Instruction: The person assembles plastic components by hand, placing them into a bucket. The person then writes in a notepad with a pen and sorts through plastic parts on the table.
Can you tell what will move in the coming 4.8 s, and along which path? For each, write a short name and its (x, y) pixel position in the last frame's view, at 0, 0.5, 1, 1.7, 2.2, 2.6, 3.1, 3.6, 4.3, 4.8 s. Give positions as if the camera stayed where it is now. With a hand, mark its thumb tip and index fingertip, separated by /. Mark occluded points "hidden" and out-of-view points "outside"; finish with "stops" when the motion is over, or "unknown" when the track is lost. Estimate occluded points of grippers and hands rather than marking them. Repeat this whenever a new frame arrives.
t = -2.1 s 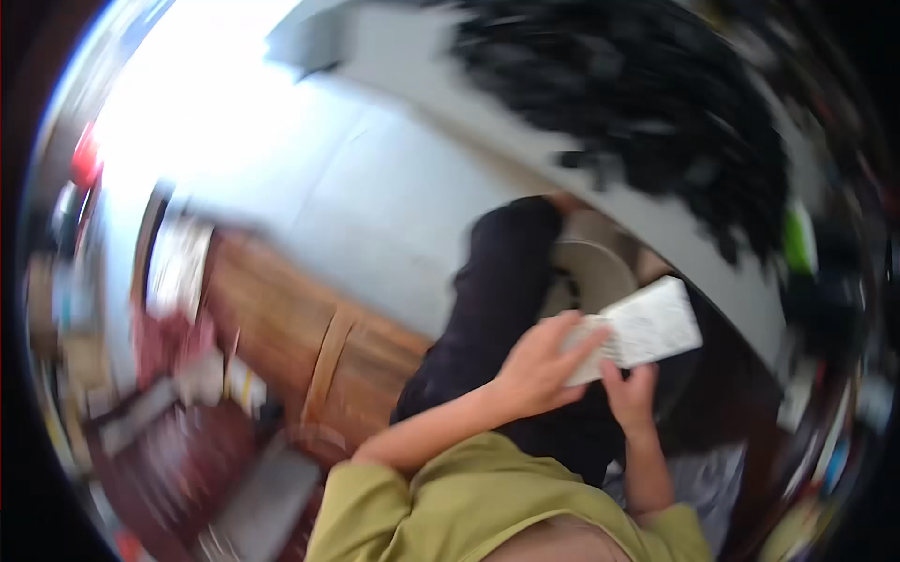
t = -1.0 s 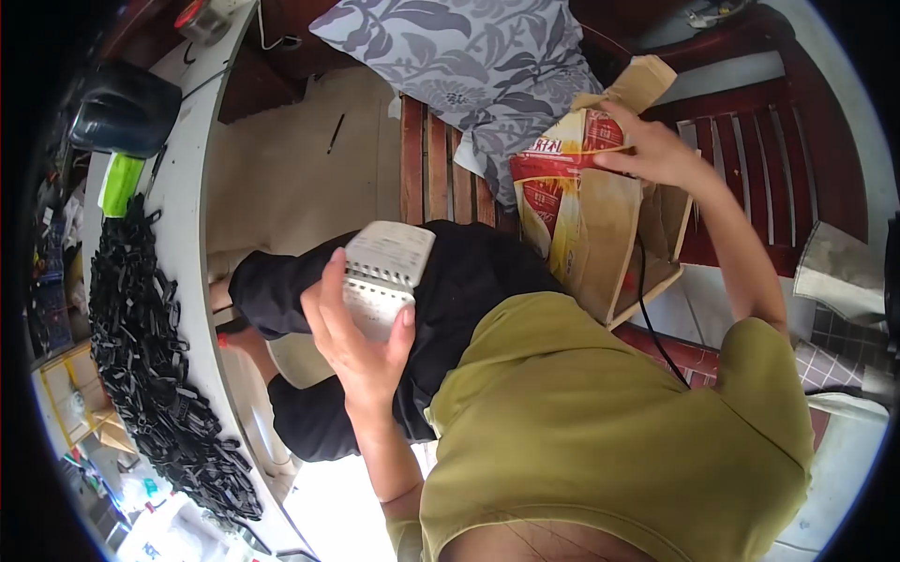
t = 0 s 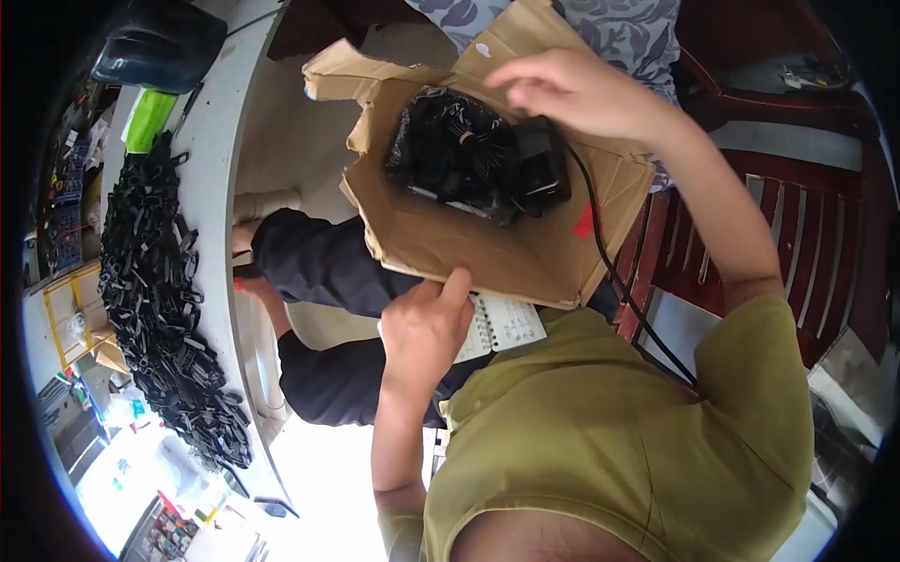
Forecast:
small spiral notepad: (489, 329) (493, 331) (478, 332) (479, 324) (438, 318) (415, 280) (418, 268) (422, 293) (355, 223) (347, 227)
torn cardboard box with red print: (485, 176) (476, 168) (437, 174) (434, 155) (408, 168) (386, 162) (393, 155) (398, 150) (245, 153) (266, 129)
white pen: hidden hidden hidden hidden hidden hidden (535, 19) outside (300, 50) (314, 44)
left hand: (458, 298)/(460, 281) (467, 307)/(466, 282) (452, 308)/(451, 288) (468, 300)/(466, 260) (441, 280)/(413, 221) (404, 241)/(378, 203) (406, 227)/(394, 213) (402, 262)/(396, 260) (333, 203)/(331, 195) (340, 193)/(336, 191)
right hand: (505, 103)/(477, 90) (420, 223)/(418, 220) (437, 206)/(439, 201) (463, 205)/(465, 197) (472, 219)/(478, 212) (442, 212)/(434, 207) (430, 61)/(416, 37) (468, 10)/outside (284, 64)/(294, 47) (299, 57)/(311, 43)

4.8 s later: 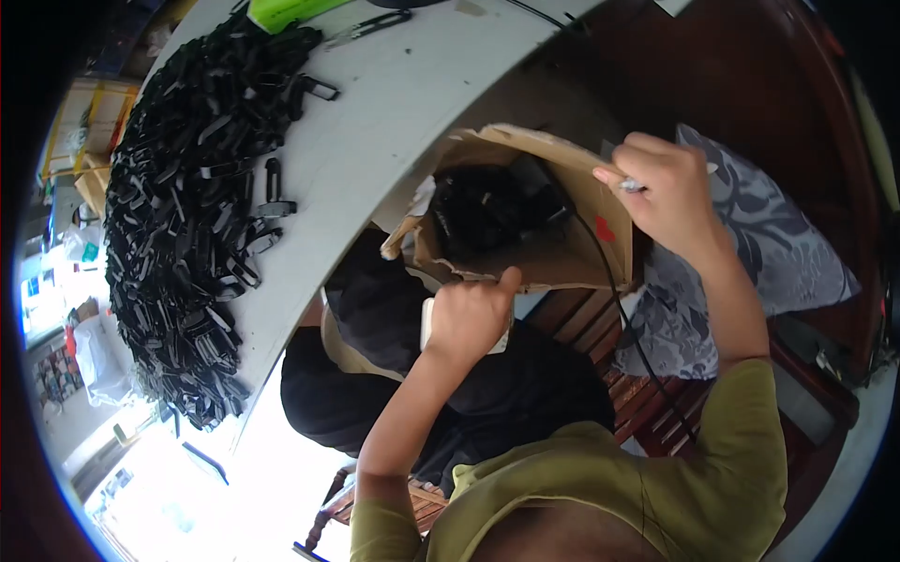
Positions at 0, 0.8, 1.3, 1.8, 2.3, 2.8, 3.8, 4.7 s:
small spiral notepad: (495, 334) (536, 485) (532, 491) (532, 488) (533, 484) (539, 475) (564, 486) (412, 388)
torn cardboard box with red print: (513, 211) (573, 294) (572, 285) (554, 292) (557, 280) (553, 273) (592, 272) (660, 363)
white pen: (636, 185) (799, 332) (758, 389) (759, 388) (778, 378) (800, 365) (705, 349) (513, 417)
gray floral cushion: (731, 267) (749, 269) (773, 295) (796, 346) (808, 351) (775, 327) (798, 355) (798, 355)
left hand: (502, 292)/(501, 289) (532, 465)/(537, 469) (528, 470)/(524, 480) (527, 466)/(524, 476) (533, 457)/(530, 464) (535, 449)/(532, 456) (572, 460)/(581, 464) (316, 343)/(329, 320)
right hand: (607, 172)/(633, 178) (786, 310)/(805, 304) (803, 358)/(805, 346) (795, 400)/(792, 393) (833, 416)/(844, 424) (807, 313)/(816, 302) (690, 356)/(698, 338) (466, 453)/(462, 381)

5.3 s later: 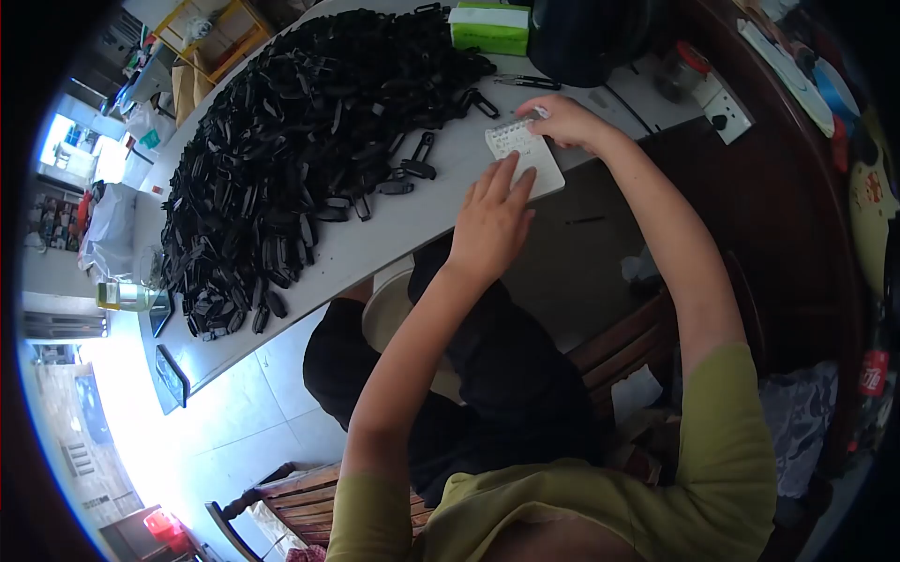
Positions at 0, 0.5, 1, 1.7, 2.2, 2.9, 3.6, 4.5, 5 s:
small spiral notepad: (526, 157) (517, 145) (516, 146) (515, 145) (514, 145) (515, 145) (516, 145) (508, 144) (507, 142)
white pen: (543, 112) (593, 126) (584, 125) (570, 109) (575, 105) (581, 116) (585, 123) (557, 130) (553, 133)
left hand: (525, 212)/(530, 173) (521, 191)/(521, 161) (516, 195)/(518, 166) (520, 200)/(522, 172) (513, 205)/(526, 173) (511, 201)/(519, 169) stops
right hand: (527, 123)/(518, 112) (585, 66)/(550, 67) (593, 58)/(558, 59) (585, 51)/(559, 51) (573, 73)/(549, 100) (577, 98)/(559, 100) (546, 105)/(543, 102) (509, 131)/(532, 146) (507, 134)/(530, 149)

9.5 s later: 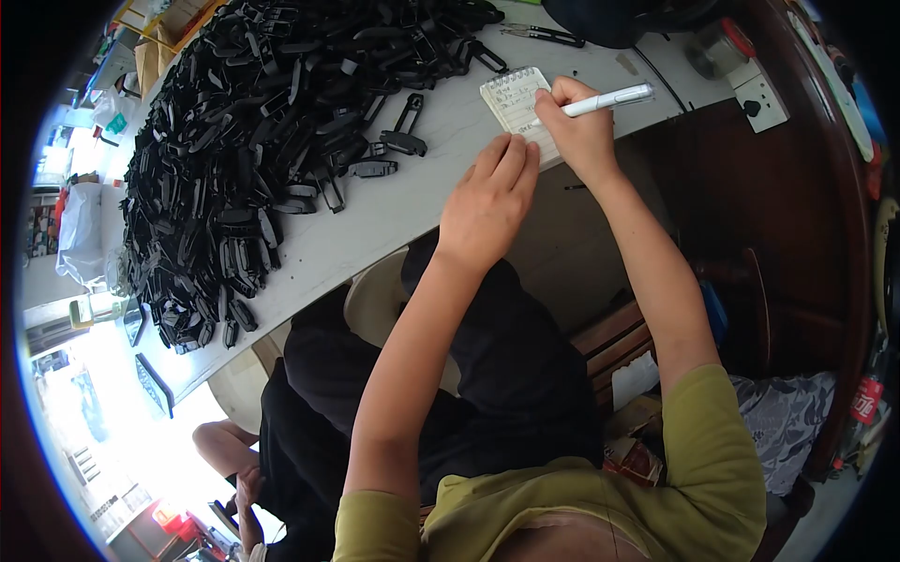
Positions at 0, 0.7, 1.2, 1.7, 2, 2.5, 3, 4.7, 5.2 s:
white pen: hidden (599, 97) (599, 99) (600, 101) (600, 116) (597, 102) (596, 103) hidden (620, 105)

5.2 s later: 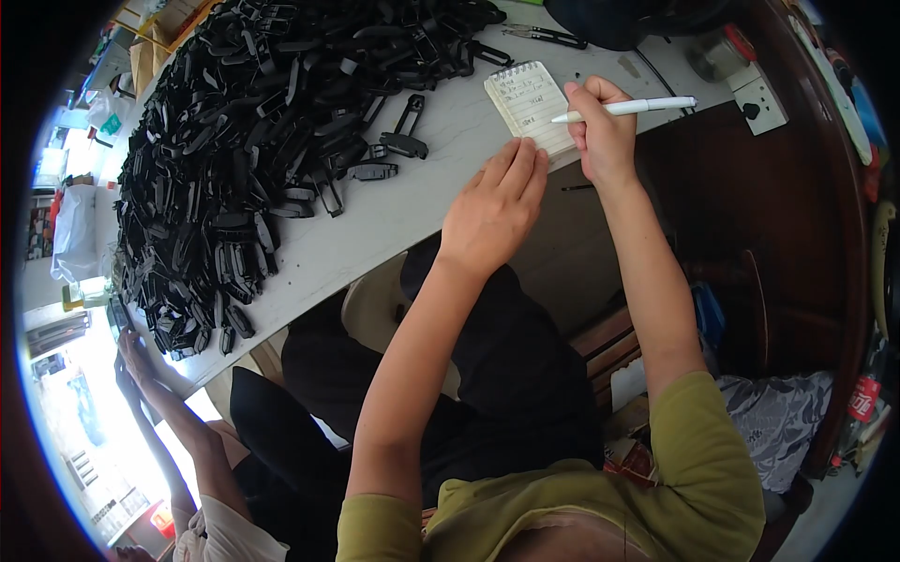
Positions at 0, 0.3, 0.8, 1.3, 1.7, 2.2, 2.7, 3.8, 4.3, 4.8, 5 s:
white pen: (624, 108) (623, 108) (603, 107) (608, 107) (608, 113) (599, 111) stops
right hand: (568, 82)/(592, 117) (566, 82)/(590, 117) (534, 92)/(560, 120) (541, 89)/(561, 119) (540, 79)/(559, 108) (531, 100)/(556, 123) stops

